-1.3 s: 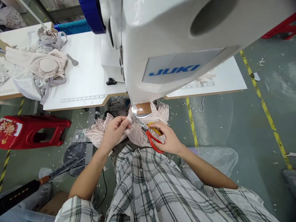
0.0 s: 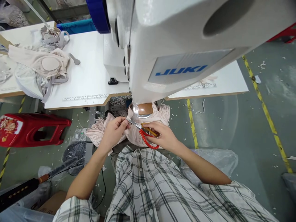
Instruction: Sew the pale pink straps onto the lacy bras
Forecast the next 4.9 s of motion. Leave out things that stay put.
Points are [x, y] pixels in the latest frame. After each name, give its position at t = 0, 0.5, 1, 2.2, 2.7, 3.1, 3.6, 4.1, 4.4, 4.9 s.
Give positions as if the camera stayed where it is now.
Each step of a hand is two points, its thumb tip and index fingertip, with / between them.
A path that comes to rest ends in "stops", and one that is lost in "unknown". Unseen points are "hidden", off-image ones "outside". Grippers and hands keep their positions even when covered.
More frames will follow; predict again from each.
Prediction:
red and yellow handled scissors: [145, 133] [162, 130] [187, 89] hidden hidden hidden hidden hidden hidden hidden
pale pink lacy bra: [140, 131] [146, 131] [148, 138] [159, 117] [159, 117] [160, 117] [158, 116] [149, 119] [148, 119] [149, 125]
left hand: [128, 120]/[130, 125] [125, 118]/[127, 118] [124, 119]/[125, 120] [143, 111]/[143, 108] [142, 112]/[143, 107] [144, 111]/[144, 109] [141, 112]/[141, 109] [130, 110]/[132, 110] [128, 110]/[131, 111] [137, 114]/[131, 113]
right hand: [147, 135]/[142, 127] [162, 132]/[158, 125] [177, 87]/[179, 85] [148, 90]/[150, 90] [147, 90]/[152, 90] unknown

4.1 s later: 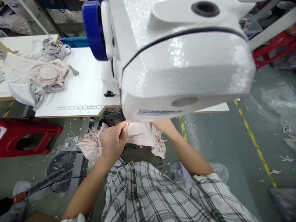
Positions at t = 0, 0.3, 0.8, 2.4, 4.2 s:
pale pink lacy bra: [142, 136] [141, 135] [142, 142] [141, 172] [151, 160]
left hand: [124, 126]/[126, 125] [122, 125]/[125, 126] [131, 130]/[125, 129] [122, 165]/[119, 174] [142, 141]/[136, 148]
right hand: [144, 114]/[143, 116] [142, 116]/[139, 114] [144, 122]/[142, 119] [169, 151]/[162, 148] [192, 78]/[191, 83]

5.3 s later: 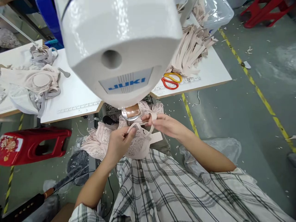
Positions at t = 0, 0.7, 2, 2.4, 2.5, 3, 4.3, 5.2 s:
pale pink lacy bra: [139, 143] [145, 137] [138, 128] [139, 128] [139, 128] [140, 126] [142, 123] [145, 119]
pale pink strap: [144, 123] [139, 116] hidden hidden hidden hidden hidden hidden
left hand: [135, 129]/[130, 140] [136, 130]/[135, 121] [130, 114]/[134, 113] [131, 113]/[134, 110] [131, 114]/[135, 110] [130, 114]/[134, 111] [126, 119]/[127, 113] [143, 123]/[137, 109]
right hand: [149, 121]/[146, 123] [142, 112]/[137, 114] unknown

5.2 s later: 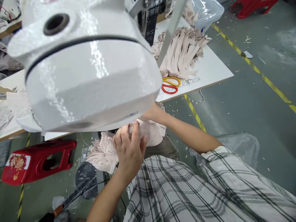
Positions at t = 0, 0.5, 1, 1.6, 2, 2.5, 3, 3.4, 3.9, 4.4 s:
pale pink lacy bra: [147, 133] [149, 132] [149, 131] [146, 133] [143, 135] [142, 136] [152, 140] [165, 150] [168, 160] [161, 155]
pale pink strap: hidden hidden hidden hidden hidden [131, 125] [139, 117] [150, 135] [152, 143] [149, 142]
left hand: [145, 136]/[137, 122] [142, 134]/[136, 121] [142, 134]/[136, 120] [133, 134]/[125, 123] [121, 126]/[123, 123] [121, 127]/[118, 125] [136, 138]/[133, 135] [144, 134]/[148, 139] [149, 140]/[150, 152] [151, 148]/[153, 156]

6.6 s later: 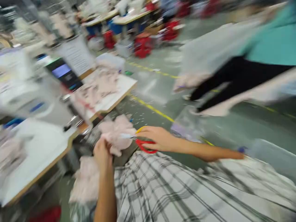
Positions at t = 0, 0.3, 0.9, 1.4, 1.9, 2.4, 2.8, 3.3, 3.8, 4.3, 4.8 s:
red and yellow handled scissors: [140, 139] [135, 147] [135, 153] [137, 153] [136, 149] [133, 148] [127, 145] [124, 143] [124, 131] [111, 108] [103, 108]
pale pink lacy bra: [117, 137] [115, 153] [123, 164] [127, 161] [125, 157] [120, 154] [115, 150] [115, 146] [115, 145] [114, 146] [111, 146]
pale pink strap: hidden [106, 151] [113, 161] [116, 157] [116, 154] [110, 153] [108, 149] [108, 146] [106, 146] [105, 146] [101, 147]
left hand: [109, 132]/[111, 132] [102, 150]/[109, 151] [110, 161]/[116, 161] [114, 155]/[119, 161] [113, 153]/[118, 157] [107, 152]/[113, 155] [106, 148]/[112, 152] [105, 145]/[111, 149] [104, 144]/[108, 148] [103, 144]/[107, 150] [100, 145]/[104, 148]
right hand: [141, 145]/[134, 138] [138, 152]/[131, 147] [139, 156]/[132, 152] [142, 155]/[135, 151] [140, 150]/[134, 147] [138, 149]/[131, 144] [132, 147]/[126, 144] [129, 144]/[125, 143] [128, 132]/[123, 129] [112, 109]/[113, 106] [105, 124]/[104, 122]

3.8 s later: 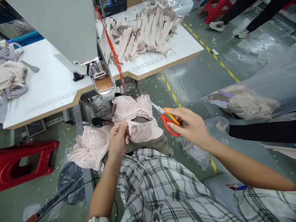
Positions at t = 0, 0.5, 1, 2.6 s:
red and yellow handled scissors: [167, 118] [154, 70] [148, 60] [148, 60]
pale pink lacy bra: [143, 131] [141, 132] [135, 129] [134, 126]
pale pink strap: [128, 125] [127, 125] [121, 123] [116, 126]
left hand: [127, 122]/[130, 129] [126, 121]/[128, 131] [120, 119]/[123, 125] [114, 138]/[119, 152]
right hand: [168, 121]/[163, 113] [153, 73]/[156, 68] [136, 92]/[135, 88] [140, 118]/[141, 124]

